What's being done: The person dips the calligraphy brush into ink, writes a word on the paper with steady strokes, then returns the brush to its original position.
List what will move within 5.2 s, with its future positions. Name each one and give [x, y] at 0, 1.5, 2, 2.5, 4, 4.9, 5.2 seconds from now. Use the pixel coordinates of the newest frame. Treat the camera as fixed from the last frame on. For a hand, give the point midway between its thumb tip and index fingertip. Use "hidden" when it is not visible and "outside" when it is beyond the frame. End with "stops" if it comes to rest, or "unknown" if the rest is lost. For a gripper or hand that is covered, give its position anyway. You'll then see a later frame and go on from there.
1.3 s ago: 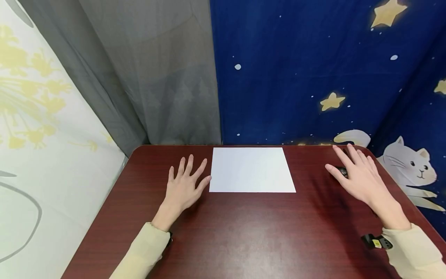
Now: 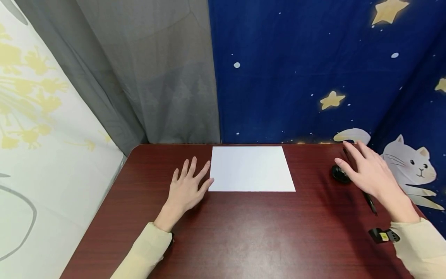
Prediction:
right hand: [338, 151] [350, 145] [351, 145] [355, 147] [352, 150] [353, 154] [354, 156]

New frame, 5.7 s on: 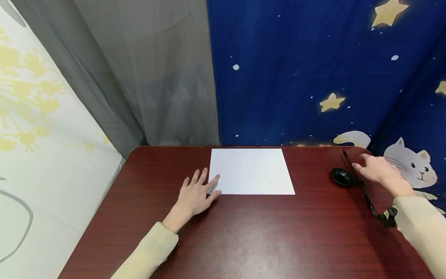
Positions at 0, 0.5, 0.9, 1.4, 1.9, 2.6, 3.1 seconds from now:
right hand: [356, 160] [355, 162] [355, 163] [353, 165] [350, 169] [350, 173] [351, 174]

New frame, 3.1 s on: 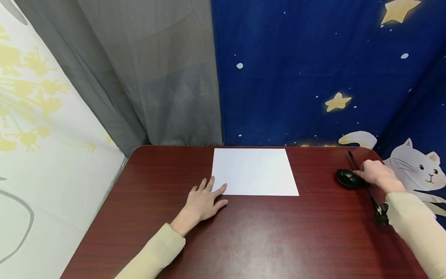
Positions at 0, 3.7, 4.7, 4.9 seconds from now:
dark calligraphy brush: [366, 184] [375, 173] [377, 165] [378, 165]
right hand: [357, 175] [369, 162] [369, 155] [370, 153]

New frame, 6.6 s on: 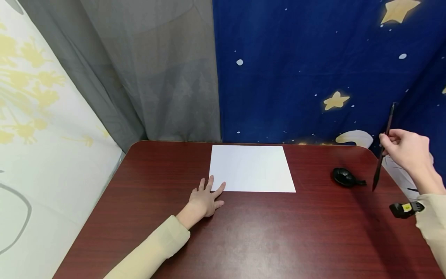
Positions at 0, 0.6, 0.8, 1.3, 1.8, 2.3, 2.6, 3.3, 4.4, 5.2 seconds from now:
dark calligraphy brush: [383, 147] [382, 141] [381, 140] [379, 141] [374, 142] [373, 142] [371, 143] [366, 145] stops
right hand: [383, 136] [385, 132] [384, 131] [379, 132] [376, 134] [373, 136] [370, 137] [365, 140] stops

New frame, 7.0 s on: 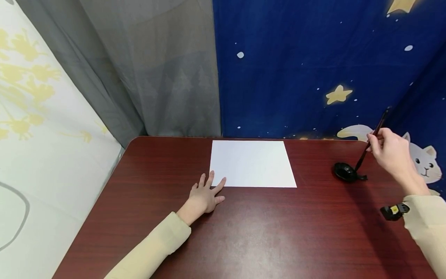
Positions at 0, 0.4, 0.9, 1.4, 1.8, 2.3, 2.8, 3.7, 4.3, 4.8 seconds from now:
dark calligraphy brush: [371, 141] [371, 138] [371, 135] [374, 130] [373, 127] [368, 121] [362, 118] [348, 114] [334, 112] [327, 109]
right hand: [369, 135] [368, 133] [368, 130] [370, 125] [370, 122] [364, 116] [356, 114] [341, 111] [328, 109] [320, 107]

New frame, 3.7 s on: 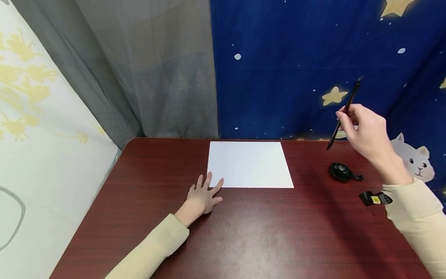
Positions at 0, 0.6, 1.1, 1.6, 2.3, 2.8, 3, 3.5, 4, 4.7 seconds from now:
dark calligraphy brush: [344, 115] [330, 113] [323, 111] [318, 107] [309, 105] [297, 105] [294, 105] [285, 105] [277, 105] [264, 106]
right hand: [337, 112] [324, 110] [316, 108] [310, 105] [300, 102] [290, 103] [286, 103] [277, 103] [268, 102] [255, 104]

